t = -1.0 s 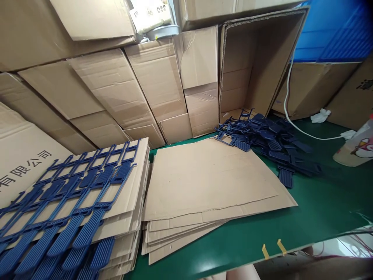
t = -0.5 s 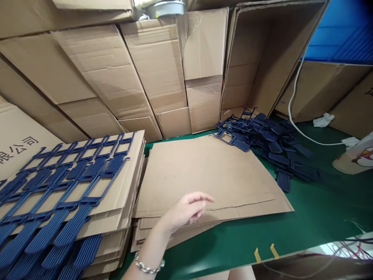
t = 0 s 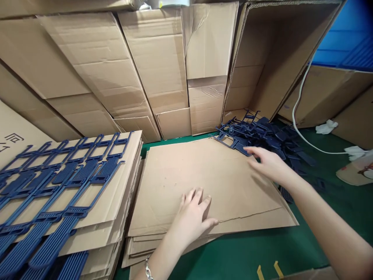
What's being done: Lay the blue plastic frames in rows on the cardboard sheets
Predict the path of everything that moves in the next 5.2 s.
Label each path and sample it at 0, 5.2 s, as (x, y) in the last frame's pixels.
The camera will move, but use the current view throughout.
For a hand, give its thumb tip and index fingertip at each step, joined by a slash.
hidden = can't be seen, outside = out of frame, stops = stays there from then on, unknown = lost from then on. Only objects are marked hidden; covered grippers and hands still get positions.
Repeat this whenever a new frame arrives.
left hand: (217, 222)/(210, 198) (178, 196)/(171, 181)

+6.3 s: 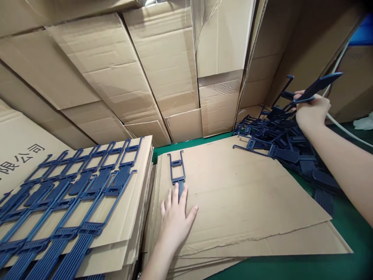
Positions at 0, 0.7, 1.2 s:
bunch of blue plastic frames: hidden (301, 72) (234, 170)
left hand: (192, 206)/(185, 188) (192, 206)/(181, 188) (181, 207)/(188, 190)

